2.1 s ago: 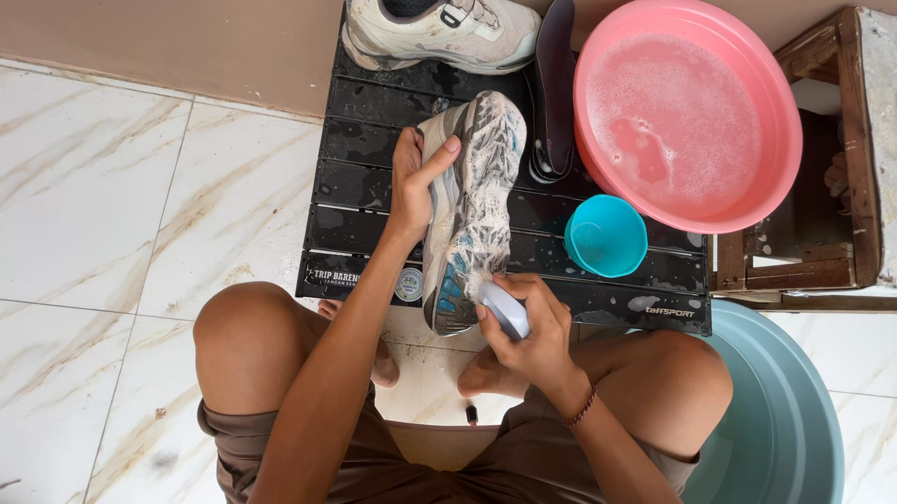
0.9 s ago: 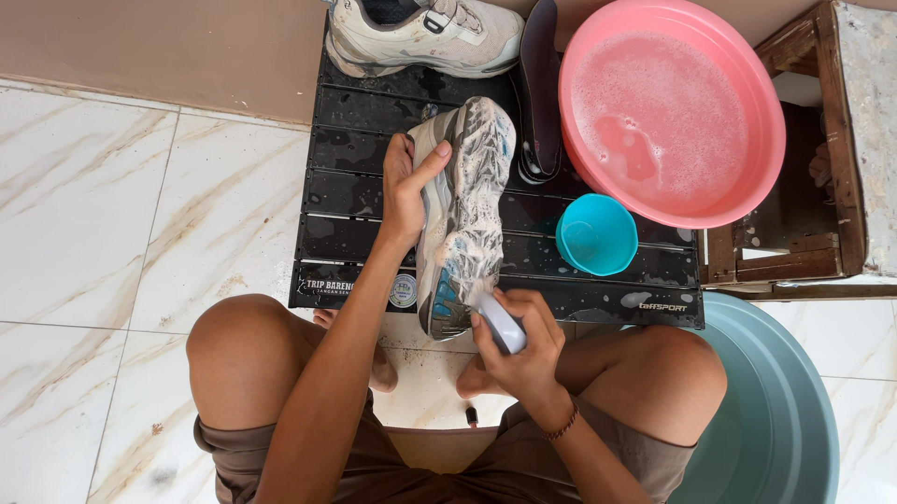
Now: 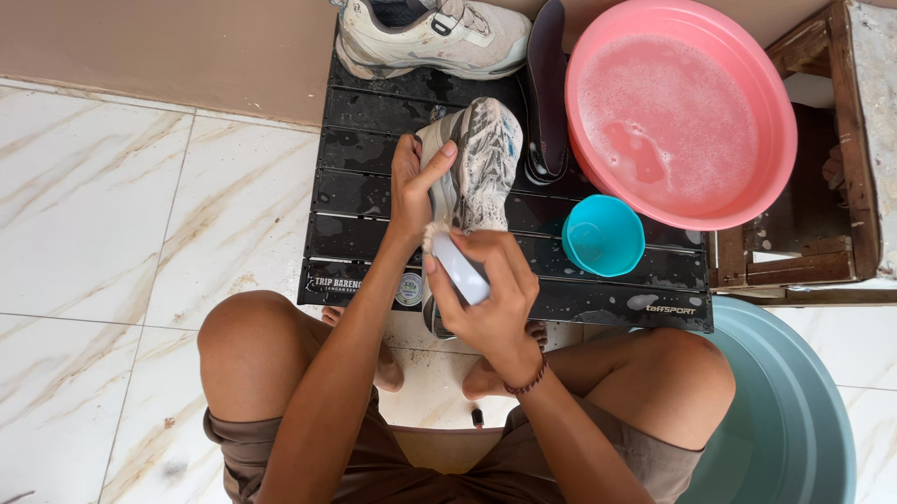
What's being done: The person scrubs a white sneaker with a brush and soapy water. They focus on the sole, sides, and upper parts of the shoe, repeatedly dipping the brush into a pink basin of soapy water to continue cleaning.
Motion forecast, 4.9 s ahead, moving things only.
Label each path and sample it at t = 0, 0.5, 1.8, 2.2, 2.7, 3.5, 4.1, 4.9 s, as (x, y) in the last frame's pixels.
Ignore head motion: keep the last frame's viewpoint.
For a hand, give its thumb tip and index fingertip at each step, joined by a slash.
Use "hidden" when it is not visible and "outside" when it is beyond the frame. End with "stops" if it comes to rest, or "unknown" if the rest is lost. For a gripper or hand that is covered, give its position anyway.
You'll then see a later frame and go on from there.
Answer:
white scrub brush with loop handle: (455, 265) (467, 326) (524, 217) (507, 308) (498, 301) (523, 293) (527, 215) (507, 251)
right hand: (431, 254)/(453, 242) (443, 315)/(463, 305) (513, 203)/(529, 208) (496, 301)/(516, 273) (487, 291)/(500, 270) (516, 285)/(532, 264) (516, 207)/(533, 182) (489, 246)/(505, 211)

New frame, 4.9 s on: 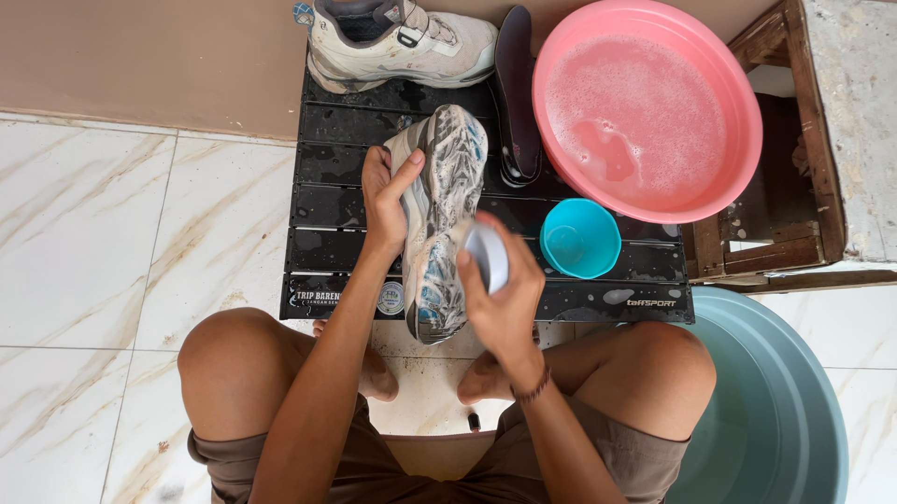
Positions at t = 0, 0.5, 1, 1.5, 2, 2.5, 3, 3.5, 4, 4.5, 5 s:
white sneaker with soapy sole: (440, 221) (441, 221) (441, 221) (445, 221) (443, 220) (444, 223) (441, 223) (446, 223) (450, 222) (444, 218) (430, 197)
white scrub brush with loop handle: (482, 256) (492, 144) (476, 220) (482, 285) (494, 233) (500, 187) (497, 184) (475, 256) (473, 300) (488, 242) (470, 197)
left hand: (418, 153)/(392, 166) (422, 150)/(396, 165) (424, 152)/(398, 166) (428, 152)/(400, 166) (427, 151)/(400, 165) (426, 153)/(399, 167) (422, 153)/(396, 167) (430, 153)/(404, 166) (436, 153)/(406, 167) (429, 148)/(398, 167) (410, 123)/(381, 148)
right hand: (464, 252)/(477, 217) (473, 139)/(492, 107) (457, 217)/(474, 189) (463, 286)/(476, 266) (477, 231)/(492, 212) (482, 183)/(499, 166) (479, 179)/(499, 162) (453, 252)/(473, 230) (451, 299)/(472, 288) (472, 236)/(488, 231) (453, 186)/(469, 173)

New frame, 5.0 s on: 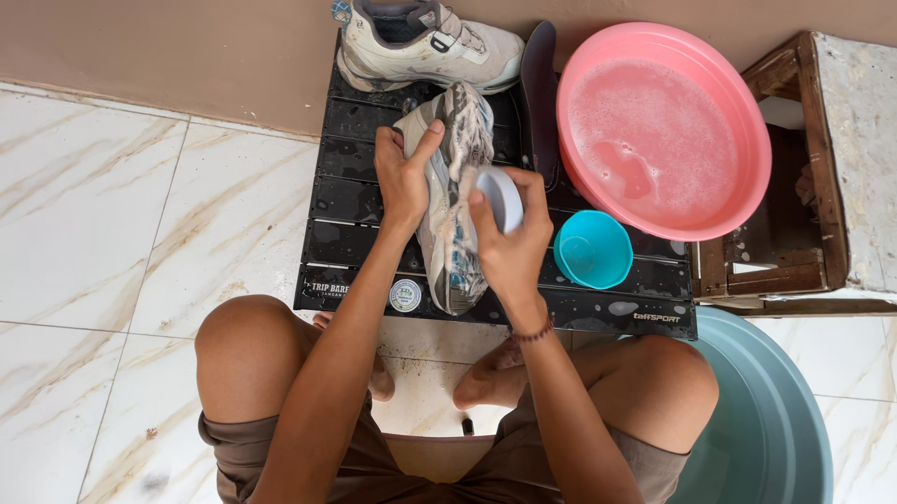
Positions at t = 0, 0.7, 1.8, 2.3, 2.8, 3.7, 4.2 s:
white scrub brush with loop handle: (495, 199) (478, 303) (468, 308) (483, 298) (470, 302) (492, 310) (488, 308)
right hand: (480, 187)/(496, 175) (457, 303)/(476, 285) (439, 305)/(458, 286) (458, 294)/(475, 271) (463, 303)/(450, 283) (487, 304)/(477, 294) (481, 300)/(473, 290)

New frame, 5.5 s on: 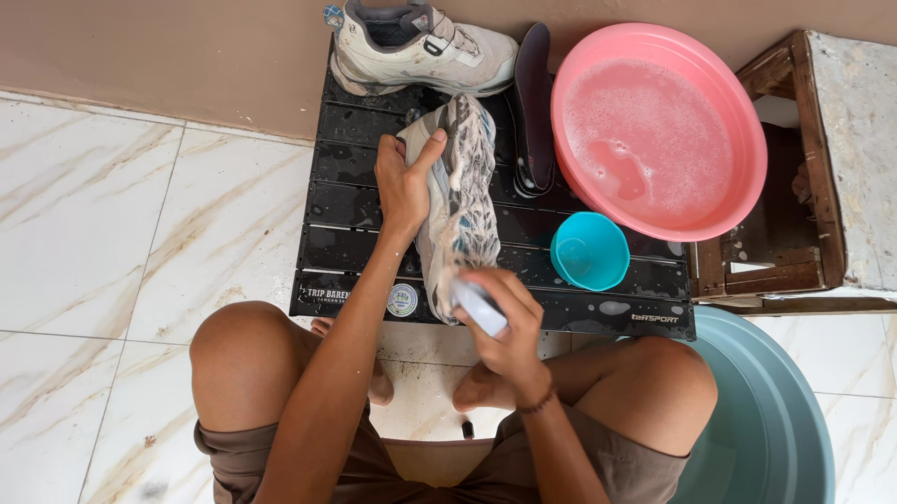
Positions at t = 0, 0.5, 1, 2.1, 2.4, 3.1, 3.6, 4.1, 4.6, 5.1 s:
white scrub brush with loop handle: (476, 305) (481, 333) (484, 332) (478, 296) (503, 243) (502, 243) (510, 212) (514, 249) (487, 285) (494, 128)
right hand: (451, 302)/(462, 273) (470, 332)/(464, 316) (472, 330)/(465, 321) (462, 293)/(464, 266) (504, 232)/(517, 208) (490, 238)/(500, 209) (503, 204)/(508, 176) (510, 236)/(517, 211) (483, 278)/(499, 247) (485, 120)/(495, 87)

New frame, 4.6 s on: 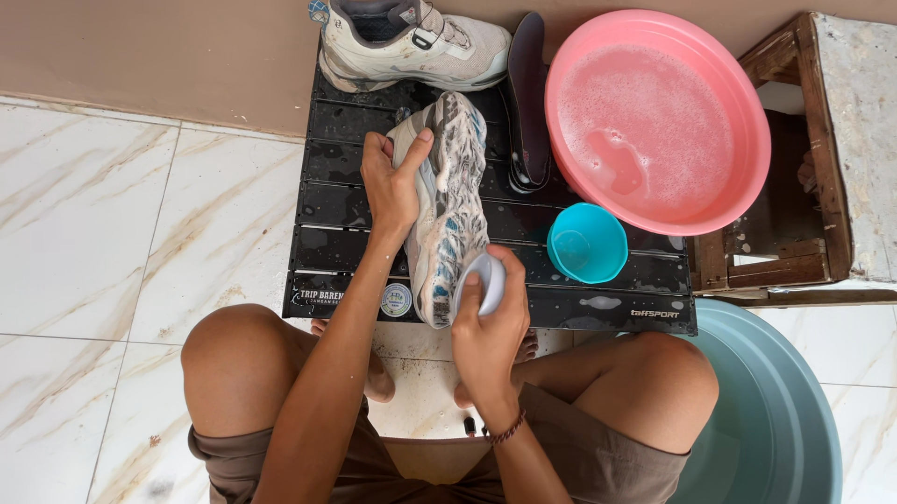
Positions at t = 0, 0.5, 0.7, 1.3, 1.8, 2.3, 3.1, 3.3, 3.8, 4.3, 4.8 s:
white sneaker with soapy sole: (444, 206) (445, 206) (443, 205) (443, 207) (441, 208) (442, 208) (447, 222) (450, 223) stops
white scrub brush with loop handle: (479, 286) (484, 124) (486, 171) (482, 128) (476, 193) (482, 162) (493, 191) (475, 117) (490, 187) (467, 113) (490, 264)
left hand: (426, 131)/(394, 155) (423, 132)/(391, 157) (423, 130)/(391, 154) (421, 131)/(391, 156) (421, 132)/(392, 158) (427, 133)/(395, 157) (443, 146)/(392, 145) stops
right hand: (476, 279)/(491, 246) (475, 117)/(483, 82) (475, 162)/(483, 129) (477, 119)/(480, 88) (472, 180)/(470, 149) (466, 153)/(480, 119) (477, 189)/(485, 160) (464, 118)/(475, 88) (475, 192)/(482, 161) (455, 120)/(449, 91) (470, 270)/(468, 235)

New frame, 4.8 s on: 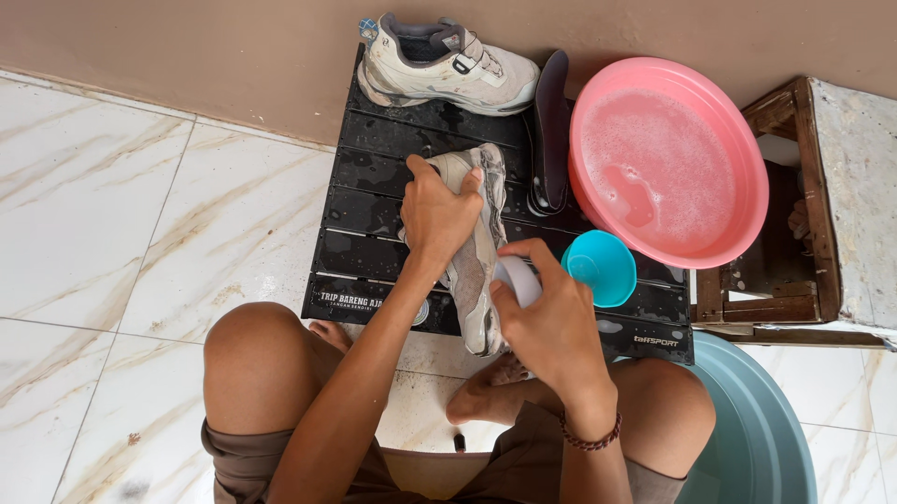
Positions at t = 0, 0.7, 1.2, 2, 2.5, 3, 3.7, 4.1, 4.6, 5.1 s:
white scrub brush with loop handle: (516, 281) (506, 304) (518, 349) (505, 128) (520, 182) (510, 204) (505, 207) (505, 193) (509, 277) (513, 232)
left hand: (475, 171)/(412, 158) (477, 169)/(435, 173) (478, 169)/(436, 176) (478, 168)/(416, 153) stops
right hand: (498, 286)/(496, 252) (492, 303)/(500, 278) (499, 344)/(505, 322) (496, 115)/(498, 95) (512, 176)/(514, 153) (500, 203)/(501, 175) (489, 211)/(487, 182) (493, 193)/(494, 165) (480, 290)/(485, 248) (481, 241)/(490, 201)

